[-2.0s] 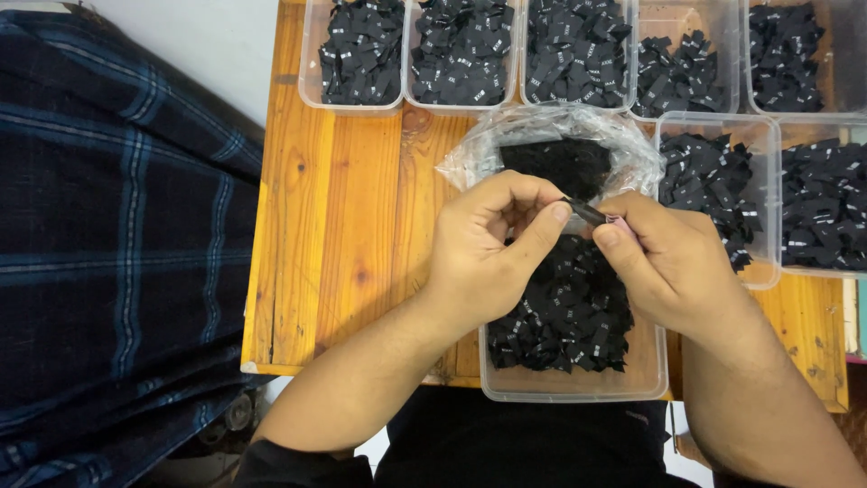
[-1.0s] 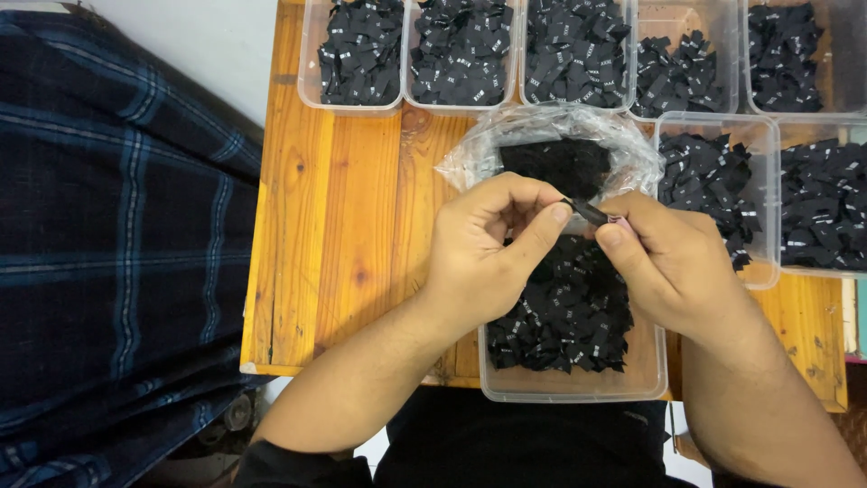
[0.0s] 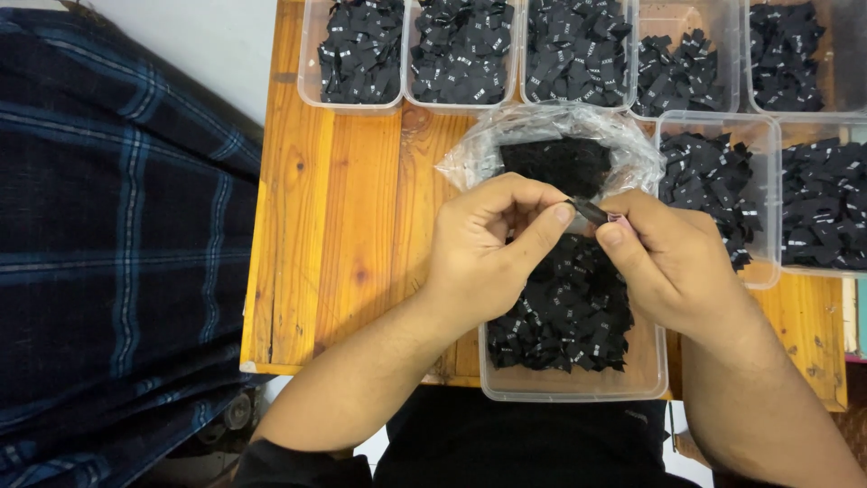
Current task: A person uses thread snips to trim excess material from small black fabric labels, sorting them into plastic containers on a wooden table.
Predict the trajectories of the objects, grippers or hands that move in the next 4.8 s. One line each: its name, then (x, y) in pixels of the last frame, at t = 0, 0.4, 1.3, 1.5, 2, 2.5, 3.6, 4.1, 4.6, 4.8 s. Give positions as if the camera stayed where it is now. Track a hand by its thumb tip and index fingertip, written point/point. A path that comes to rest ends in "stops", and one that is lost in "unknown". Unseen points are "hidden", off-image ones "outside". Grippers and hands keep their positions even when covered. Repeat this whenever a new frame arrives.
pink-handled thread snips: (610, 220) (608, 220) (637, 203) (636, 207) (642, 219) (664, 213) (722, 179) (703, 189) (712, 193) (705, 200)
small black fabric label: (568, 201) (570, 203) (538, 167) (536, 165) (555, 179) (593, 207) hidden hidden hidden hidden
left hand: (567, 208)/(567, 214) (569, 211)/(573, 216) (537, 189)/(523, 161) (532, 182)/(519, 172) (548, 197)/(526, 185) (589, 227)/(579, 202) (573, 189)/(574, 189) (576, 200)/(572, 183) (531, 217)/(546, 229) (565, 223)/(581, 194)
right hand: (609, 226)/(594, 224) (609, 227)/(595, 231) (616, 219)/(642, 166) (615, 222)/(625, 184) (601, 230)/(606, 165) (616, 208)/(614, 200) (688, 177)/(696, 138) (666, 186)/(674, 143) (672, 185)/(679, 146) (665, 193)/(671, 151)

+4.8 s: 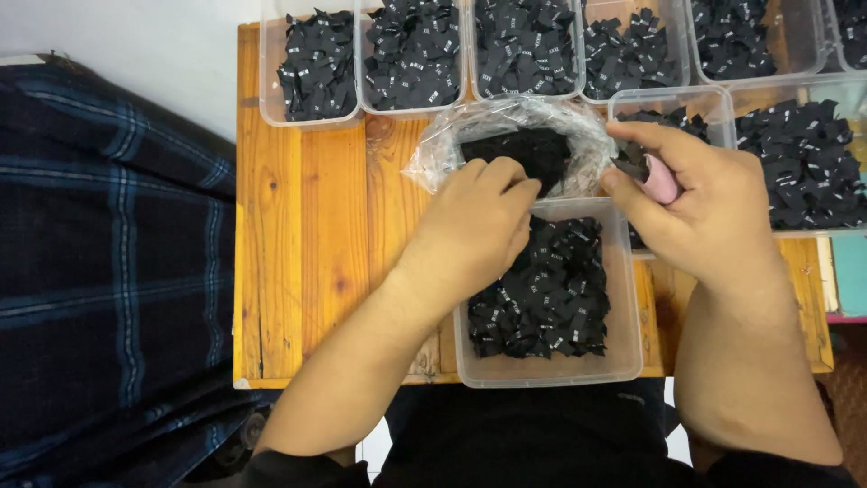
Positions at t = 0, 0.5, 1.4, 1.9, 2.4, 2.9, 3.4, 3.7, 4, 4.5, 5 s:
pink-handled thread snips: (652, 175) (631, 182) (633, 180) (652, 174) (585, 217) (556, 212) (577, 219) (626, 194) (636, 203) (650, 195) (642, 194)
small black fabric label: hidden hidden hidden hidden hidden hidden hidden (554, 193) (558, 177) (545, 172) (549, 185)
left hand: (524, 212)/(536, 182) (526, 209)/(527, 207) (545, 199)/(548, 197) (479, 214)/(485, 214) (437, 257)/(451, 192) (460, 216)/(473, 200) (518, 216)/(516, 204) (516, 164)/(519, 167) (543, 181)/(556, 175) (539, 181)/(536, 144) (554, 194)/(565, 169)
right hand: (614, 173)/(614, 131) (588, 187)/(590, 143) (591, 181)/(591, 145) (612, 162)/(633, 184) (558, 227)/(563, 215) (552, 219)/(556, 205) (566, 203)/(542, 213) (565, 195)/(569, 189) (561, 185)/(570, 182) (580, 181)/(579, 158) (569, 188)/(577, 180)

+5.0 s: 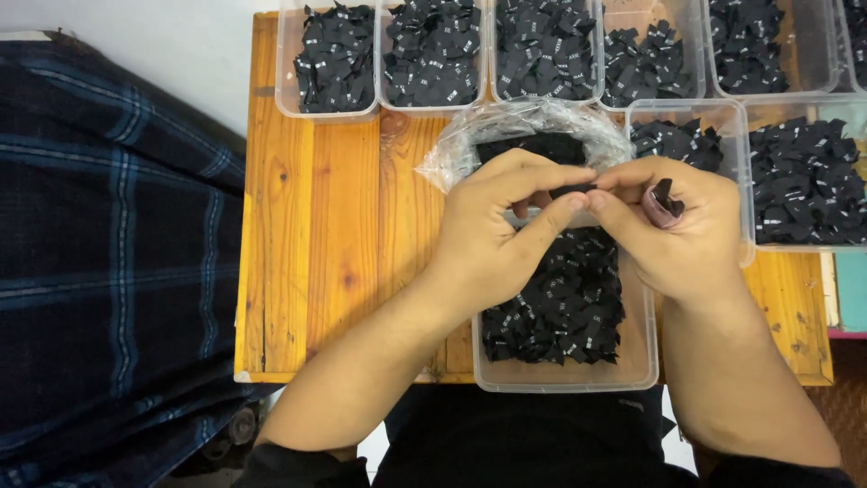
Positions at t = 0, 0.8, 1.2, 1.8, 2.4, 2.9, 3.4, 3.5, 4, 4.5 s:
pink-handled thread snips: (662, 203) (617, 202) (593, 210) (586, 211) (579, 212) (578, 211) (576, 208) (575, 208) stops
small black fabric label: (572, 190) (543, 169) (548, 177) (550, 183) (551, 180) (552, 183) (548, 182) (546, 181) (539, 178) (538, 175)
left hand: (581, 199)/(592, 174) (539, 174)/(543, 179) (541, 183)/(546, 183) (546, 187)/(550, 178) (545, 183)/(552, 178) (549, 187)/(552, 179) (546, 186)/(547, 180) (544, 186)/(545, 181) (542, 183)/(546, 177) (538, 179)/(542, 177)
right hand: (588, 194)/(598, 187) (623, 184)/(592, 197) (596, 218)/(578, 221) (587, 211)/(564, 223) (587, 208)/(562, 233) (588, 208)/(561, 231) (585, 204)/(559, 227) (586, 204)/(560, 227) (580, 202)/(554, 220) (581, 202)/(552, 218)

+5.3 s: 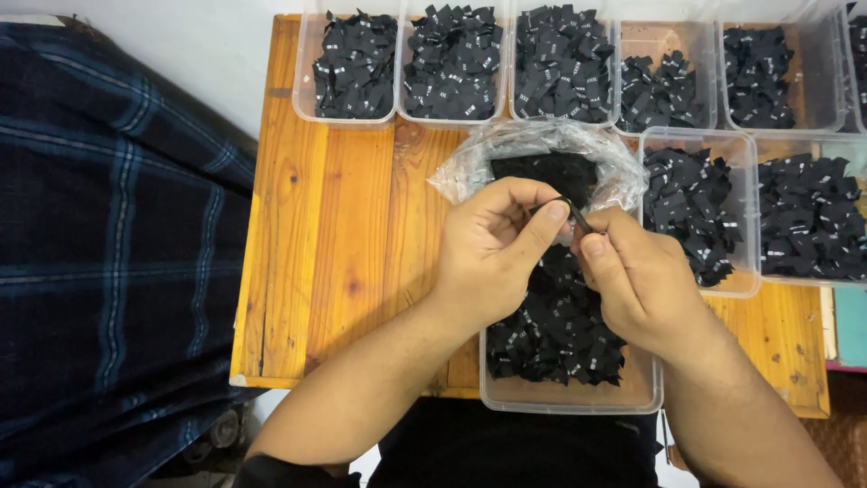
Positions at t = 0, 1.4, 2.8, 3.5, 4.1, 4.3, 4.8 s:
left hand: (563, 203)/(566, 201) (564, 205)/(568, 203) (567, 210)/(570, 208) (565, 211)/(570, 211) (569, 210)/(574, 210) stops

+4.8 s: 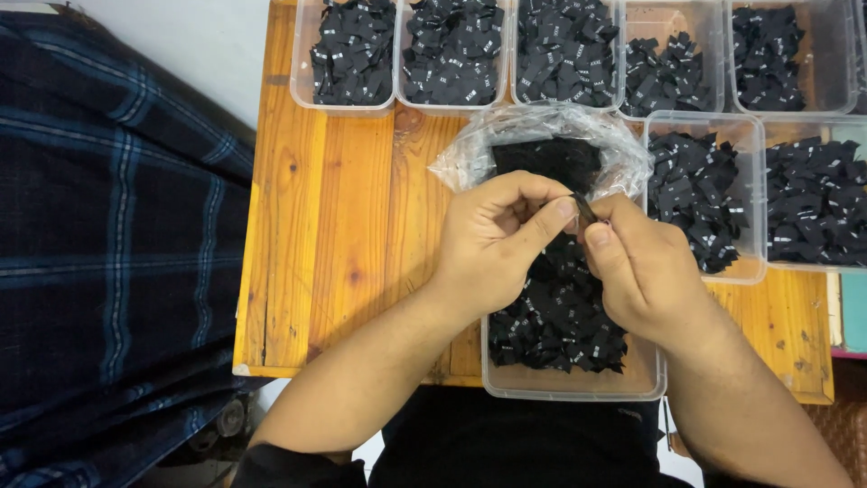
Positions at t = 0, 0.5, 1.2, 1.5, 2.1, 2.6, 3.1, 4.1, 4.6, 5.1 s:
pink-handled thread snips: (591, 217) (589, 218) (588, 218) (588, 218) (586, 218) (588, 213) (596, 203) (599, 195) (655, 219) (692, 214)
small black fabric label: (570, 195) (568, 195) (566, 195) (567, 198) (568, 199) (571, 200) (561, 182) (541, 180) (576, 211) (612, 206)
left hand: (570, 197)/(577, 201) (570, 196)/(576, 200) (567, 197)/(572, 201) (570, 203)/(576, 207) (569, 204)/(575, 208) (569, 201)/(574, 206) (556, 184)/(559, 174) (538, 183)/(544, 155) (575, 217)/(561, 152) (562, 211)/(568, 188)
right hand: (603, 221)/(575, 235) (603, 220)/(576, 238) (599, 221)/(574, 236) (600, 220)/(574, 233) (596, 217)/(573, 233) (603, 216)/(579, 234) (600, 220)/(609, 189) (599, 205)/(602, 157) (596, 220)/(601, 218) (639, 207)/(643, 211)

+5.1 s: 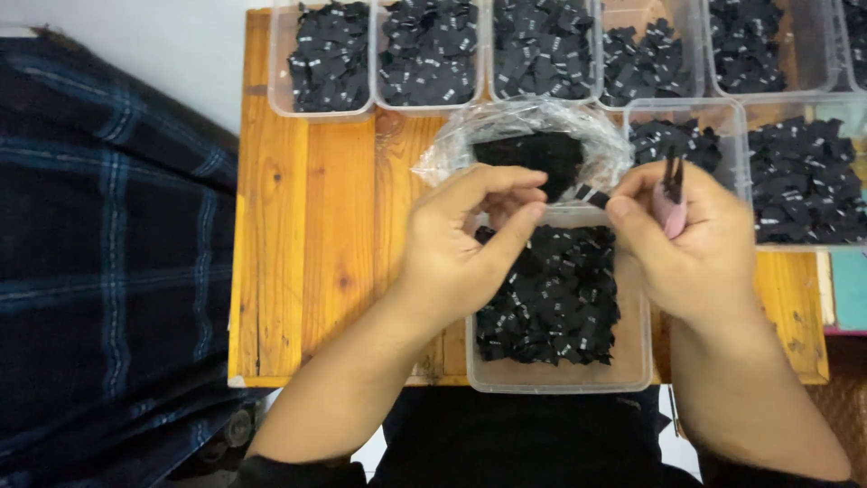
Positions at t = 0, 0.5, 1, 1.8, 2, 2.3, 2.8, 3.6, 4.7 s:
pink-handled thread snips: (671, 201) (793, 193) (772, 173) (756, 206) (730, 204) (781, 217) (785, 233) (796, 268) (653, 186)
small black fabric label: (592, 197) (714, 183) hidden hidden hidden hidden hidden hidden hidden
left hand: (538, 206)/(541, 182) (537, 203)/(539, 190) (531, 198)/(536, 192) (507, 261)/(510, 264) (497, 278)/(500, 276) (515, 270)/(526, 266) (492, 281)/(521, 304) (552, 287)/(557, 301) (547, 200)/(564, 177)
right hand: (618, 197)/(623, 200) (737, 188)/(740, 207) (721, 166)/(724, 176) (720, 199)/(723, 203) (701, 204)/(699, 206) (743, 204)/(756, 240) (790, 273)/(798, 193) (740, 264)/(712, 226) (593, 195)/(595, 195)

